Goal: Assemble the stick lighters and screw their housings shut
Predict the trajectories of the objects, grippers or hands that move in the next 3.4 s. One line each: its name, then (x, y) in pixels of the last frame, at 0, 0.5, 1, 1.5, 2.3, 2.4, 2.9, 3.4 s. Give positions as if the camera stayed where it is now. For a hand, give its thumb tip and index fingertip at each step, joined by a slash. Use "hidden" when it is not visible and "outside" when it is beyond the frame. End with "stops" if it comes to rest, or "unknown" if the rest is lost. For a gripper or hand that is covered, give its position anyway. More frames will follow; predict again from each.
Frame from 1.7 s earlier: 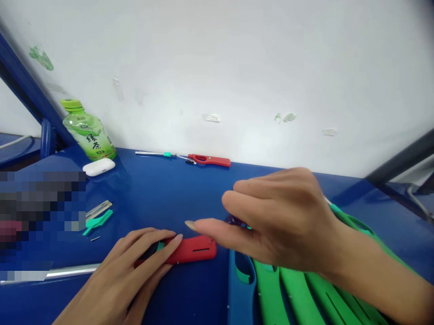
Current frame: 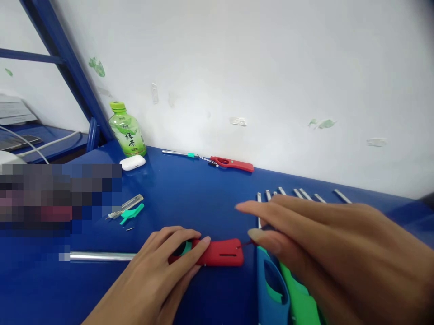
small screwdriver with red and purple handle: (254, 241) (265, 231) (260, 237) (254, 225) (251, 210) (245, 207) (224, 189) (224, 189)
left hand: (190, 258)/(209, 242) (194, 259)/(216, 236) (187, 262)/(212, 242) (190, 260)/(215, 238) (188, 261)/(212, 239) (188, 262)/(212, 241) (190, 261)/(213, 241) (189, 258)/(210, 243)
right hand: (255, 236)/(240, 226) (229, 212)/(252, 219) (247, 233)/(249, 245) (276, 214)/(237, 208) (237, 220)/(265, 243) (241, 205)/(278, 239) (235, 192)/(227, 180) (226, 219)/(216, 218)

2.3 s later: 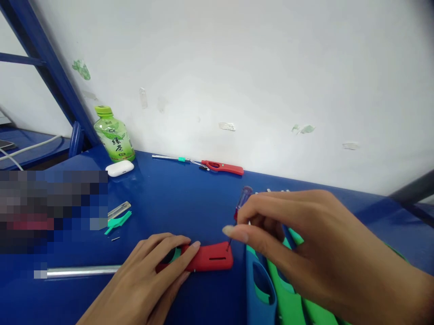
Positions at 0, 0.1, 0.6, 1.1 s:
small screwdriver with red and purple handle: (237, 214) (232, 212) (213, 194) (213, 194)
right hand: (224, 224)/(251, 246) (228, 210)/(264, 241) (224, 197)/(217, 185) (217, 224)/(207, 223)

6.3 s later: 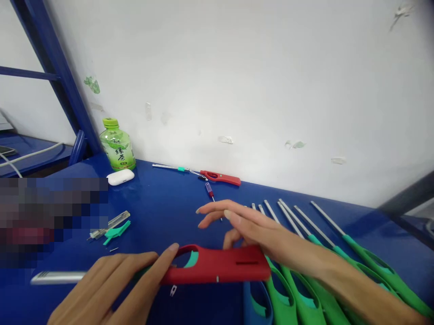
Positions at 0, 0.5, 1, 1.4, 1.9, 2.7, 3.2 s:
red stick lighter: hidden (156, 256) (150, 255) (137, 261) stops
small screwdriver with red and purple handle: (212, 196) (212, 196) (212, 196) (215, 200) (221, 204) (213, 222) (214, 216)
right hand: (222, 209)/(196, 217) (224, 206)/(201, 243) (220, 197)/(219, 225) (200, 188)/(206, 180) (217, 187)/(210, 182) (225, 209)/(200, 201) (221, 205)/(202, 191)

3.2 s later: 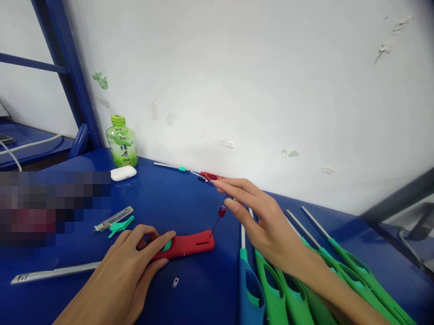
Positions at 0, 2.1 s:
red stick lighter: (139, 255) (214, 283)
small screwdriver with red and purple handle: (222, 212) (365, 169)
left hand: (166, 253)/(174, 236) (215, 278)/(228, 280)
right hand: (225, 204)/(208, 190) (359, 135)/(343, 149)

